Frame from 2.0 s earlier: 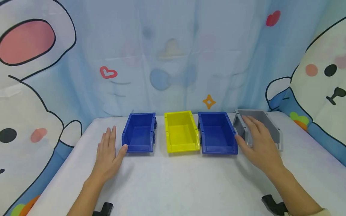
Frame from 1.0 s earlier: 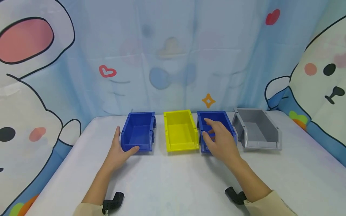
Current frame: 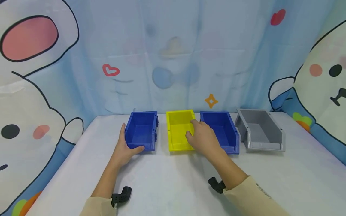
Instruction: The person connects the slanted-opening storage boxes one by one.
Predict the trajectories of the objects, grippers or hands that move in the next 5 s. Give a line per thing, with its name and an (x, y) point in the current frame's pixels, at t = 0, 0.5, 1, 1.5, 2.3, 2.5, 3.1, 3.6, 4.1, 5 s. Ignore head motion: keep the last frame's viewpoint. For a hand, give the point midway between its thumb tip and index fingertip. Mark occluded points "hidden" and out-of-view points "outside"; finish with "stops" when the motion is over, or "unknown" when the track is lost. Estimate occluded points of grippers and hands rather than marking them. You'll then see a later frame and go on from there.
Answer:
yellow storage bin: (182, 131) (181, 130) (178, 130) (178, 130) (177, 122) (175, 121) stops
right hand: (199, 126) (201, 125) (202, 126) (200, 128) (201, 121) (199, 121) (198, 121) (196, 119) (196, 120) (178, 119)

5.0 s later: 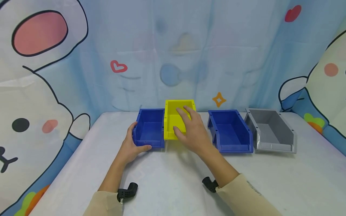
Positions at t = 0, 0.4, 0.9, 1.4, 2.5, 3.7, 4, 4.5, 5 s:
yellow storage bin: (181, 120) (181, 120) (181, 120) (181, 121) (181, 125) (181, 128) stops
right hand: (185, 117) (174, 122) (172, 124) (172, 125) (172, 130) (173, 134) (174, 133) (173, 133) (182, 127)

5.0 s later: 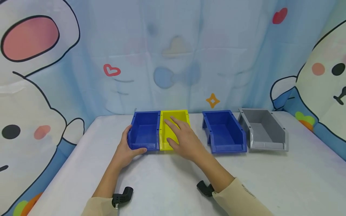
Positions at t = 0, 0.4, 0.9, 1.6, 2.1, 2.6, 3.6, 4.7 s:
blue storage bin: (224, 131) (224, 131) (224, 131) (224, 131) (223, 132) (220, 132) (219, 126) (211, 121)
right hand: (176, 129) (191, 125) (206, 120) (226, 118) (237, 121) (242, 125) (244, 122) (236, 117)

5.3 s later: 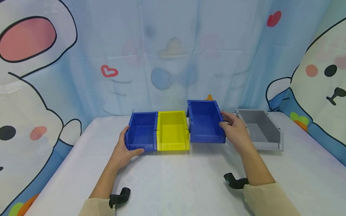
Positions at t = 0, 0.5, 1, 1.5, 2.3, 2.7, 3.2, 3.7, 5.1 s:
right hand: (230, 117) (227, 114) (226, 113) (224, 111) (199, 119) (195, 125) (194, 126) (194, 127) (194, 131)

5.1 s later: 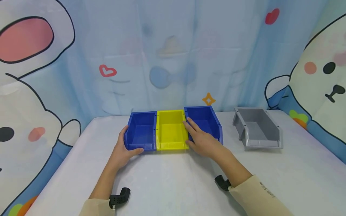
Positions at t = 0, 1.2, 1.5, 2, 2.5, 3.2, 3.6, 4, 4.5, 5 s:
right hand: (194, 130) (193, 135) (192, 135) (193, 129) (204, 123) (227, 118) (236, 115) (249, 112) (268, 112) (281, 118)

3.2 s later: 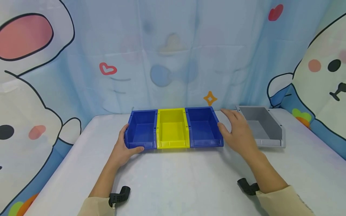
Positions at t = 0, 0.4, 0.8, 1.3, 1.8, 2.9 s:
right hand: (228, 117) (238, 114) (251, 111) (270, 110) (283, 117) (286, 123)

